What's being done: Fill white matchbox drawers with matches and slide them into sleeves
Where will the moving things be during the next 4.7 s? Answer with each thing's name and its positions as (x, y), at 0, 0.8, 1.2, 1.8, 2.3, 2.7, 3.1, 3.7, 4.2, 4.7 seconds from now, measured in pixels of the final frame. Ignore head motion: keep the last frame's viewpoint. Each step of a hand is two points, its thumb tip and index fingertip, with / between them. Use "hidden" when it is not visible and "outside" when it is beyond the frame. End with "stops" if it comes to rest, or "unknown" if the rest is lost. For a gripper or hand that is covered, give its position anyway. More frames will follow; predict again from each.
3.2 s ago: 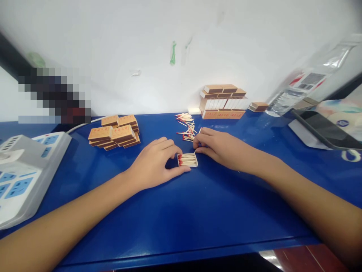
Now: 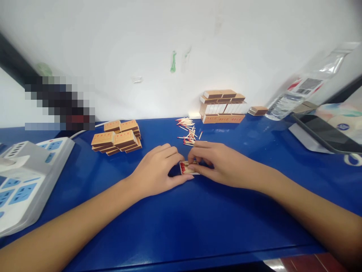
red-tipped match: hidden hidden hidden (193, 144) (192, 145) (188, 144) (189, 146) (197, 148) (187, 163) (187, 164)
right hand: (191, 167)/(193, 169) (190, 171)/(192, 174) (189, 171)/(194, 176) (201, 149)/(204, 144) (198, 145)/(202, 147) (191, 144)/(197, 145) (195, 144)/(200, 147) (203, 147)/(207, 150) (192, 163)/(197, 162) (196, 162)/(202, 165)

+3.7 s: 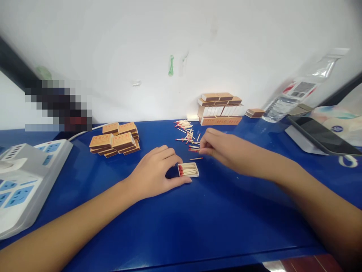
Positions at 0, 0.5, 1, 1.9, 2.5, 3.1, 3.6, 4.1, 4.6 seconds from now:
white matchbox drawer: (188, 170) (188, 170) (188, 170) (189, 169) (182, 164) stops
red-tipped match: (195, 150) (185, 165) (185, 166) (177, 171) (182, 198) hidden hidden hidden hidden
left hand: (192, 180)/(182, 167) (193, 181)/(181, 168) (192, 180)/(181, 167) (188, 176)/(176, 171) (184, 171)/(179, 163) (187, 168)/(180, 157) stops
right hand: (201, 149)/(205, 152) (190, 165)/(195, 163) (194, 164)/(199, 167) (180, 174)/(186, 173) (186, 186)/(184, 186) (192, 153)/(183, 153) (182, 160)/(185, 162) (187, 161)/(186, 163) (188, 159)/(183, 160)

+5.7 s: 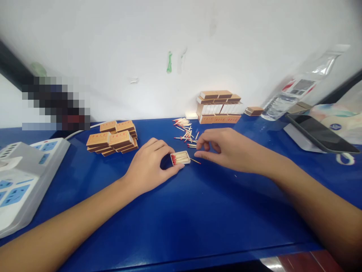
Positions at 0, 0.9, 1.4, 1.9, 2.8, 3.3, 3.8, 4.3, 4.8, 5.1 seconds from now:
red-tipped match: (196, 161) (185, 150) (182, 157) hidden hidden hidden hidden hidden hidden hidden
red-tipped match: (192, 147) hidden hidden (190, 145) (181, 158) (181, 157) hidden hidden hidden hidden
red-tipped match: hidden hidden hidden hidden hidden hidden (191, 145) (193, 146) (180, 159) (181, 159)
right hand: (195, 152)/(200, 152) (185, 147)/(187, 148) (188, 152)/(187, 154) (192, 146)/(196, 149) (186, 157)/(181, 160) (190, 156)/(182, 157) (195, 146)/(198, 148) (195, 144)/(198, 147) (187, 156)/(188, 159) (187, 158)/(188, 161)

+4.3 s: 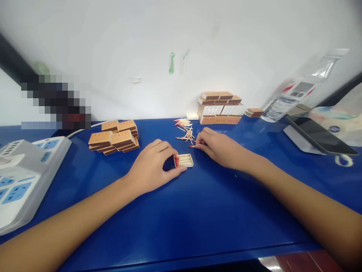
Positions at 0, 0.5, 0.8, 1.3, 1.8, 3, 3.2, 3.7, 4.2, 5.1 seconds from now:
red-tipped match: (195, 147) (182, 159) (182, 159) (181, 158) hidden hidden hidden hidden hidden hidden
red-tipped match: hidden hidden hidden hidden (197, 137) (193, 138) (189, 148) (182, 157) (182, 157) hidden
right hand: (196, 145)/(199, 147) (188, 156)/(189, 159) (189, 158)/(190, 160) (186, 158)/(187, 160) (200, 135)/(201, 137) (196, 139)/(186, 136) (189, 142)/(187, 144) (185, 154)/(187, 156) (187, 156)/(189, 158) (186, 138)/(188, 140)

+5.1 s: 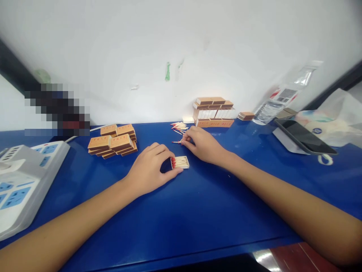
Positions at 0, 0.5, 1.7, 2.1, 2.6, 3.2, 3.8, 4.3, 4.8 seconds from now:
red-tipped match: (178, 142) (181, 159) (178, 161) hidden hidden hidden hidden hidden hidden
left hand: (182, 169)/(176, 161) (182, 169)/(176, 161) (183, 170)/(175, 161) (184, 172)/(176, 161) (183, 167)/(175, 161) (182, 166)/(176, 161) (183, 166)/(177, 152) stops
right hand: (182, 142)/(184, 143) (188, 157)/(192, 162) (181, 164)/(184, 168) (181, 160)/(178, 162) (180, 163)/(178, 165) (181, 162)/(179, 164) (185, 175)/(177, 157) (245, 106)/(243, 106) (239, 116)/(250, 111)

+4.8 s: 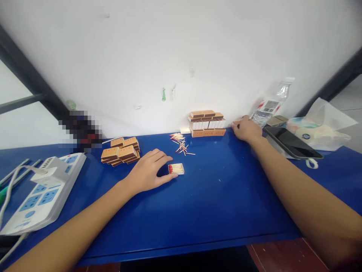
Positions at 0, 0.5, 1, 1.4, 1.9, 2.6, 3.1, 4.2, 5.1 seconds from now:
white matchbox drawer: (176, 169) (176, 169) (176, 169) (176, 169) (175, 170) (179, 160) (179, 159) (178, 155) (179, 159)
orange matchbox sleeve: (236, 125) (224, 104) (172, 162) (170, 163) (165, 157) (165, 158) (165, 159) (165, 157) (169, 160)
left hand: (176, 175)/(174, 161) (173, 166)/(170, 146) (169, 163)/(171, 154) (166, 157)/(169, 153) (168, 163)/(167, 152) (167, 162)/(168, 153) (168, 162)/(168, 155) (168, 161)/(169, 154) (172, 167)/(170, 157)
right hand: (232, 126)/(243, 121) (217, 114)/(228, 98) (171, 169)/(170, 148) (176, 169)/(173, 158) (178, 184)/(176, 170) (182, 167)/(178, 158) (183, 165)/(176, 155) (178, 159)/(175, 152) (175, 155)/(176, 159)

